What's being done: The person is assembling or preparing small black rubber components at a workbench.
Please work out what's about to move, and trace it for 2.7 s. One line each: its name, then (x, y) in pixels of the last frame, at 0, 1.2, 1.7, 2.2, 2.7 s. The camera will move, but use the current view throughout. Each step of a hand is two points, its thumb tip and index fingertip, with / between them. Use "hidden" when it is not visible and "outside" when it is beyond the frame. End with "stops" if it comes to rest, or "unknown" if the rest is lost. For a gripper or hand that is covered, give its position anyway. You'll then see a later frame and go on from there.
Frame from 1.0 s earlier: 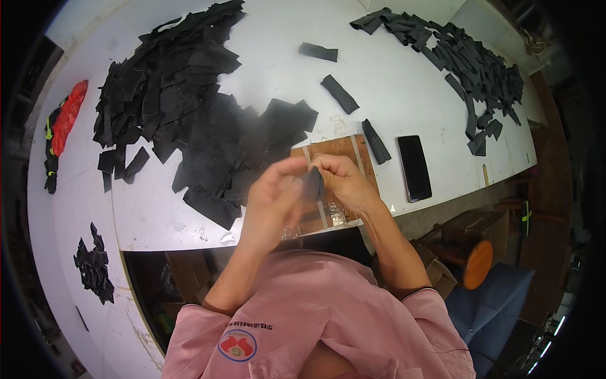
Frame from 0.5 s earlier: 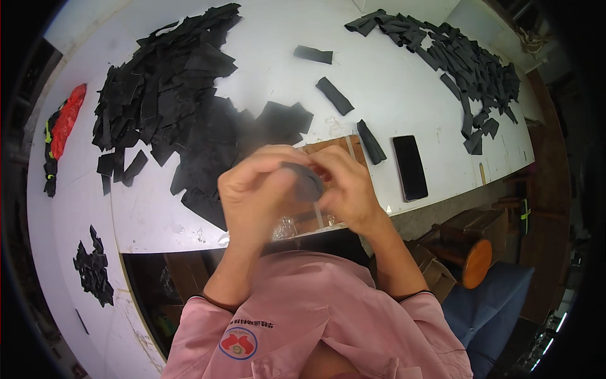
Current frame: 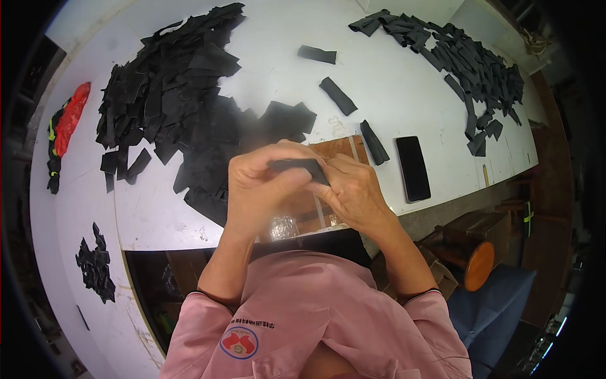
short folded black rubber piece: (301, 171) (421, 92) stops
flat black rubber strip: hidden (237, 196) (265, 202) (287, 204) (293, 202)
left hand: (303, 177)/(313, 162) (248, 198)/(247, 188) (261, 220)/(264, 204) (262, 198)/(271, 188) (274, 206)/(280, 207)
right hand: (304, 189)/(323, 183) (268, 201)/(273, 182) (286, 203)/(284, 206) (290, 209)/(296, 210) (299, 212)/(303, 204)

